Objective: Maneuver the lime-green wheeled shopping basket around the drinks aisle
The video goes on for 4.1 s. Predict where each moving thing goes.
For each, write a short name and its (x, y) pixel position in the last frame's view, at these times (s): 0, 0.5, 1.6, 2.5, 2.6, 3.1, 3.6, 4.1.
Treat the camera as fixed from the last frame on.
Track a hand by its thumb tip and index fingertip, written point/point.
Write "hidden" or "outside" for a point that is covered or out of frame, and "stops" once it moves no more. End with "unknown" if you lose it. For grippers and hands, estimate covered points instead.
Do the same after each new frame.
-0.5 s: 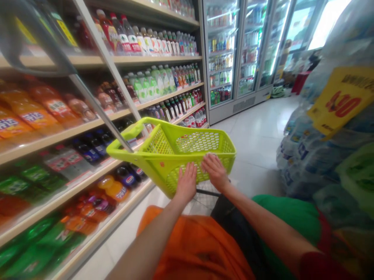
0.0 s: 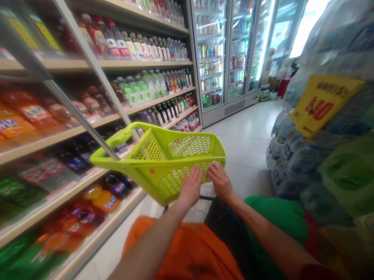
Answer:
small crumpled white wipe: (213, 165) (220, 173) (194, 170) (170, 160) (167, 163) (149, 159) (123, 165) (117, 158)
left hand: (196, 184)/(202, 170) (205, 183)/(210, 171) (179, 185)/(184, 171) (154, 188)/(158, 171) (152, 187)/(156, 171) (135, 191)/(135, 174) (121, 199)/(119, 181) (112, 185)/(106, 167)
right hand: (213, 176)/(205, 172) (220, 180)/(213, 176) (195, 181)/(187, 179) (170, 176)/(161, 173) (168, 176)/(159, 173) (151, 177)/(142, 175) (125, 184)/(115, 183) (119, 174)/(112, 169)

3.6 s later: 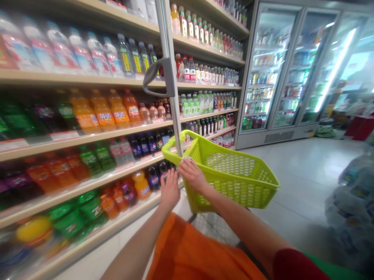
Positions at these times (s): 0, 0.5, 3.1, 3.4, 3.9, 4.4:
lime-green wheeled shopping basket: (221, 173) (221, 173) (233, 175) (223, 174) (231, 175) (224, 173)
small crumpled white wipe: (186, 160) (185, 153) hidden hidden (195, 141) (194, 143)
left hand: (175, 188)/(176, 173) (175, 173)/(174, 159) (185, 169)/(188, 158) (183, 170)/(184, 157) (188, 168)/(188, 155) (187, 173)/(187, 156)
right hand: (185, 176)/(178, 172) (183, 167)/(178, 161) unknown

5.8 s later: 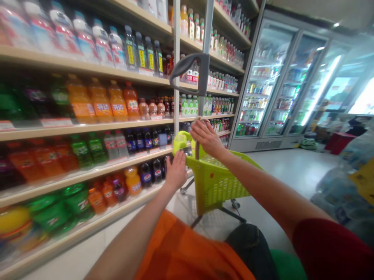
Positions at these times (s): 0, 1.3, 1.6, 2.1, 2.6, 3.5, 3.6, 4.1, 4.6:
lime-green wheeled shopping basket: (215, 171) (218, 167) (219, 167) (220, 169) (219, 169) (220, 166) (222, 165) (227, 167) (227, 166)
small crumpled white wipe: (202, 121) (202, 184) (199, 164) (199, 161) (217, 164) (243, 166) (252, 163) (253, 167) (239, 162)
left hand: (184, 170)/(185, 154) (187, 201)/(190, 182) (185, 193)/(189, 175) (184, 160)/(185, 151) (201, 165)/(200, 162) (239, 172)/(233, 162) (232, 166)/(226, 154) (232, 168)/(226, 157) (226, 168)/(229, 157)
right hand: (198, 140)/(188, 136) (200, 194)/(193, 189) (198, 178)/(190, 172) (201, 165)/(197, 158) (217, 163)/(213, 160) (251, 167)/(241, 162) (258, 165)/(248, 162) (258, 166)/(252, 161) (244, 166)/(240, 157)

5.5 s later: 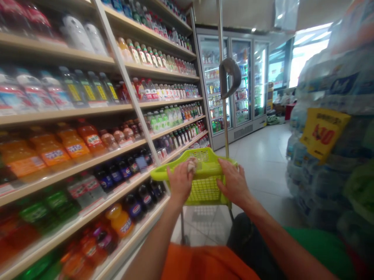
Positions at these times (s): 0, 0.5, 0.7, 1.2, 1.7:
small crumpled white wipe: (191, 165) (179, 169) (173, 172) (163, 171) (174, 174)
left hand: (192, 170)/(192, 163) (179, 175)/(179, 165) (172, 176)/(172, 168) (162, 175)/(163, 169) (171, 178)/(172, 170)
right hand: (220, 178)/(218, 160) (218, 176)/(213, 166) (217, 177)/(212, 166) (220, 176)/(215, 167) (222, 174)/(219, 165)

